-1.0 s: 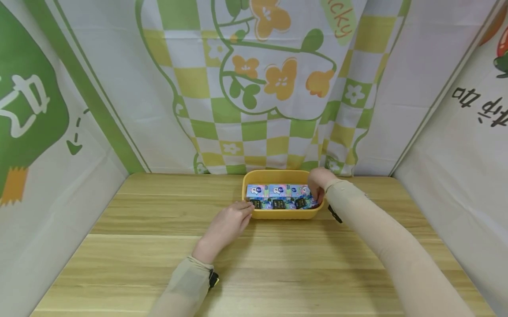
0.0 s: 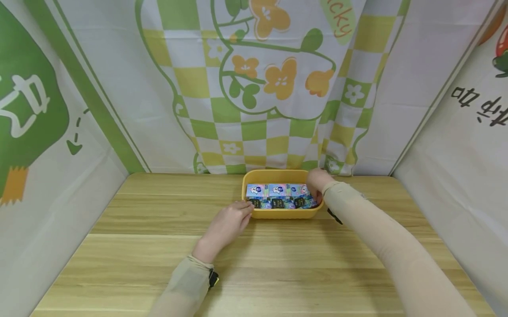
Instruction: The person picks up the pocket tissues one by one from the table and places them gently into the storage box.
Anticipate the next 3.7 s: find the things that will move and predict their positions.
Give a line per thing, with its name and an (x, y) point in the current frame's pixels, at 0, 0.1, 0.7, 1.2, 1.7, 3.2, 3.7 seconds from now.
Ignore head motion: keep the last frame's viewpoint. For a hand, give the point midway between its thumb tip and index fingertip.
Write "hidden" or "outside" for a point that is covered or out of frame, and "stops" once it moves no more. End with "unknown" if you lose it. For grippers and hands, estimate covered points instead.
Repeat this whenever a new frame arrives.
right hand: (307, 197) (307, 197) (307, 198) (308, 195) (306, 197) (298, 196) (297, 193)

